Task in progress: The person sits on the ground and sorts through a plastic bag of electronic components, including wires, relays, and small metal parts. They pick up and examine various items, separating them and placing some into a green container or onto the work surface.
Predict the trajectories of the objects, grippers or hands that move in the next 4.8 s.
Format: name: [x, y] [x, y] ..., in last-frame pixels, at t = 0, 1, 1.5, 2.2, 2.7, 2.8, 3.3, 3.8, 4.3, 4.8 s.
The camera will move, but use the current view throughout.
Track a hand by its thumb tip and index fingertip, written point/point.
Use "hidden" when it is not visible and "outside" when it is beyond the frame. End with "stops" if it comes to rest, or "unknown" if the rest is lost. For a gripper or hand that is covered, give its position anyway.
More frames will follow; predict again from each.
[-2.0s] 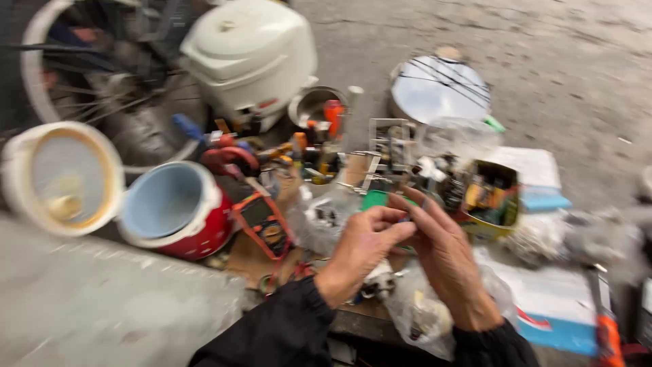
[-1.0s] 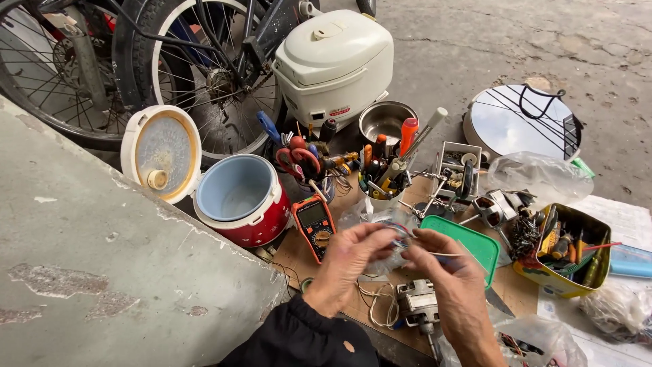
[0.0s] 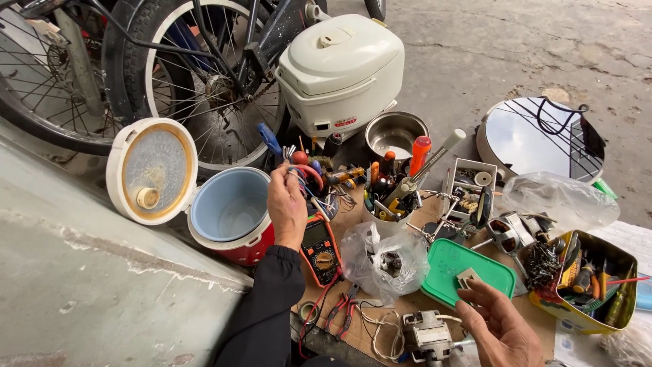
bundle of blue, red and white wires: [304, 183] [385, 284] [368, 279] [415, 263] [416, 267] [416, 268] [419, 273] [416, 276] [419, 280] [423, 281]
left hand: [292, 176]/[290, 167] [379, 289]/[389, 276] [357, 287]/[358, 281] [335, 205]/[302, 201] [317, 202]/[293, 192] [323, 196]/[293, 192] [327, 197]/[276, 178] [347, 192]/[332, 174] [337, 201]/[333, 188] [310, 152]/[280, 157]
right hand: [460, 313]/[469, 286] [411, 307]/[409, 278] [377, 286]/[373, 282] [421, 267]/[419, 262] [425, 273]/[422, 266] [426, 274]/[422, 268] [429, 278]/[426, 274] [424, 281]/[424, 277] [428, 285]/[426, 281] [432, 286]/[430, 283]

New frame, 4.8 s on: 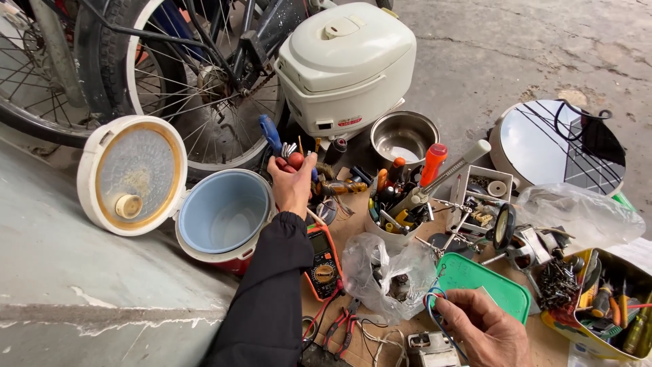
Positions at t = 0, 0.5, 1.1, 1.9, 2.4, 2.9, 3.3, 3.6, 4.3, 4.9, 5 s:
bundle of blue, red and white wires: [432, 303] [429, 300] [365, 206] [333, 194] [328, 198] [325, 198] [317, 217] stops
blue can full of hand tools: [304, 175] [314, 184] [314, 189] [313, 193] [311, 193] [311, 191] [317, 195] [346, 269] stops
left hand: [310, 154]/[277, 158] [310, 173]/[304, 148] [278, 163]/[286, 139] [325, 203]/[310, 190] [316, 217]/[303, 198] [319, 211]/[305, 197] [329, 211]/[312, 199] [397, 257]/[394, 232] outside outside outside
right hand: [442, 309]/[439, 304] [438, 304]/[436, 302] [365, 197]/[366, 192] [340, 187]/[337, 179] [334, 197]/[332, 194] [333, 206]/[333, 201] [397, 242]/[388, 225] outside outside outside outside

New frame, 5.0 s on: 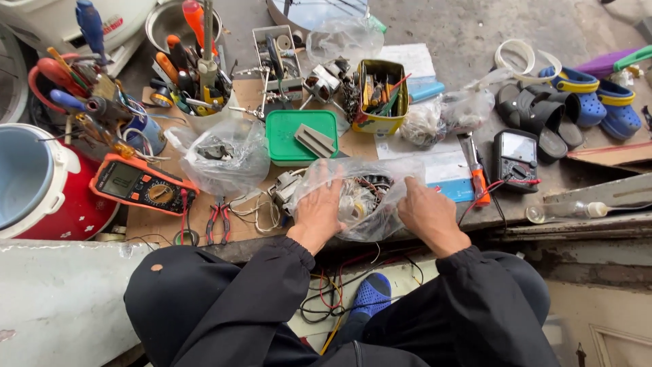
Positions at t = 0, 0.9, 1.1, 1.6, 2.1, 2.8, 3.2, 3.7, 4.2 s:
large clear plastic bag of electronic components: [363, 200] [349, 205] stops
small clear bag with yellow and orange parts: [352, 204] [364, 205] [370, 205] [390, 214] [392, 213] [383, 210] [368, 219] [369, 216] [383, 208]
left hand: [342, 230]/[339, 164] [350, 198]/[343, 198] [351, 188]/[347, 192] [340, 182]/[347, 183] [356, 202]/[364, 195] [364, 227]/[354, 202] [373, 225]/[363, 205] [374, 224]/[360, 208] [379, 220]/[367, 206]
right hand: [407, 200]/[410, 186] [364, 221]/[371, 183] [366, 207]/[369, 187] [419, 195]/[389, 189] [411, 195]/[386, 189] [400, 198]/[382, 193] [383, 200]/[372, 193] [387, 214]/[386, 201] [405, 198]/[402, 194]

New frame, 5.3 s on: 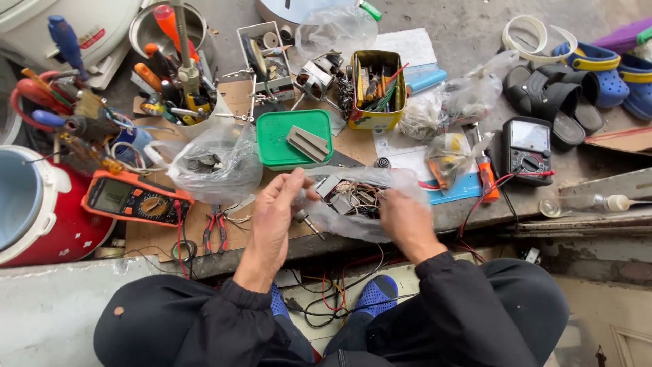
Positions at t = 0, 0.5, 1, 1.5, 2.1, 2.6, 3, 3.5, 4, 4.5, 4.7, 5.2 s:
large clear plastic bag of electronic components: [359, 202] [365, 196] [365, 204] [368, 216] [366, 219] [361, 223] [370, 223] [367, 223] [354, 228] [351, 238] stops
left hand: [301, 169]/[311, 182] [339, 196]/[343, 180] [328, 220]/[327, 195] [335, 238]/[341, 211] [332, 237]/[334, 202] [325, 236]/[328, 209] [329, 247]/[333, 206] [311, 257]/[306, 214] [305, 253]/[299, 212] [313, 255]/[308, 212] stops
right hand: [386, 204]/[388, 202] [404, 204]/[424, 198] [379, 226]/[381, 185] [406, 176]/[413, 176] [415, 193]/[410, 181] [414, 174]/[409, 177] [405, 208]/[401, 173] [369, 238]/[367, 212] [369, 206]/[378, 210] [396, 207]/[392, 211] [393, 210]/[386, 205] [392, 209]/[389, 202]

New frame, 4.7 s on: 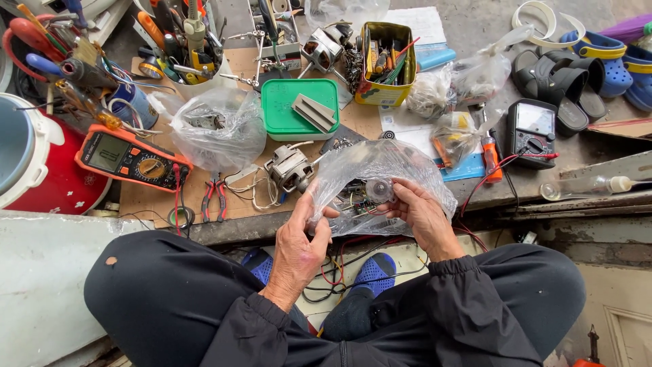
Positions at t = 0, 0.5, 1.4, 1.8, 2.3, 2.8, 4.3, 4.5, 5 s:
large clear plastic bag of electronic components: [375, 188] [375, 187] [382, 187] [387, 191] [374, 192] [376, 190] [375, 190] [377, 186] [368, 186]
small round speaker with thin wire: [379, 190] [378, 188] [410, 121] stops
left hand: [321, 223]/[317, 179] [323, 222]/[318, 178] [328, 223]/[320, 173] [335, 236]/[333, 184] [332, 236]/[324, 184] [327, 230]/[314, 181] [315, 215]/[311, 168] [315, 213]/[307, 162] [311, 202]/[296, 153]
right hand: [398, 186]/[390, 182] [397, 185]/[393, 179] [435, 120]/[439, 112] [368, 207]/[363, 195] [360, 225]/[364, 206] [380, 207]/[376, 202] [361, 206]/[357, 200] [381, 210]/[381, 208] [353, 211]/[356, 210]

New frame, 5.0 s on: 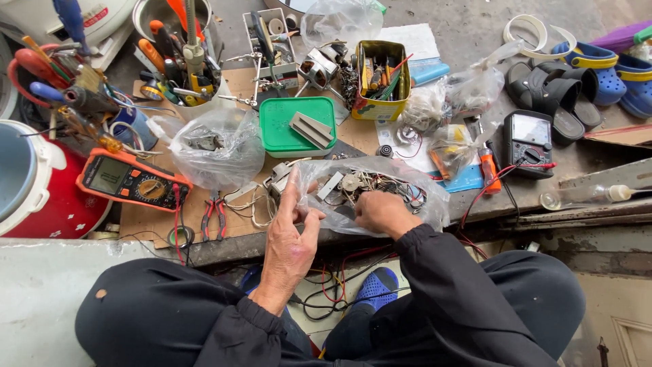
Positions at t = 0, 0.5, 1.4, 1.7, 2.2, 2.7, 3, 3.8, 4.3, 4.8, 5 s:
large clear plastic bag of electronic components: [371, 196] [374, 195] [371, 194] [373, 193] [375, 193] [386, 197] stops
small grey metal heat sink: hidden hidden [381, 192] [379, 192] [384, 195] [381, 207] [383, 209] [379, 210] [382, 217] [378, 210] [372, 212]
left hand: [313, 214]/[297, 166] [315, 220]/[303, 170] [317, 222]/[299, 170] [318, 223]/[301, 173] [318, 221]/[304, 174] [365, 243]/[361, 221] [357, 211]/[364, 208] [383, 220]/[366, 193] [386, 236]/[380, 208] [364, 229]/[358, 196] [352, 218]/[352, 200]
right hand: [357, 220]/[360, 219] [368, 193]/[372, 193] [382, 193]/[388, 166] [375, 204]/[383, 182] [380, 205]/[384, 187] [382, 220]/[393, 194] [391, 223]/[399, 200] [401, 212]/[385, 204] [399, 215]/[386, 229] [411, 214]/[397, 212] [408, 215]/[393, 213]

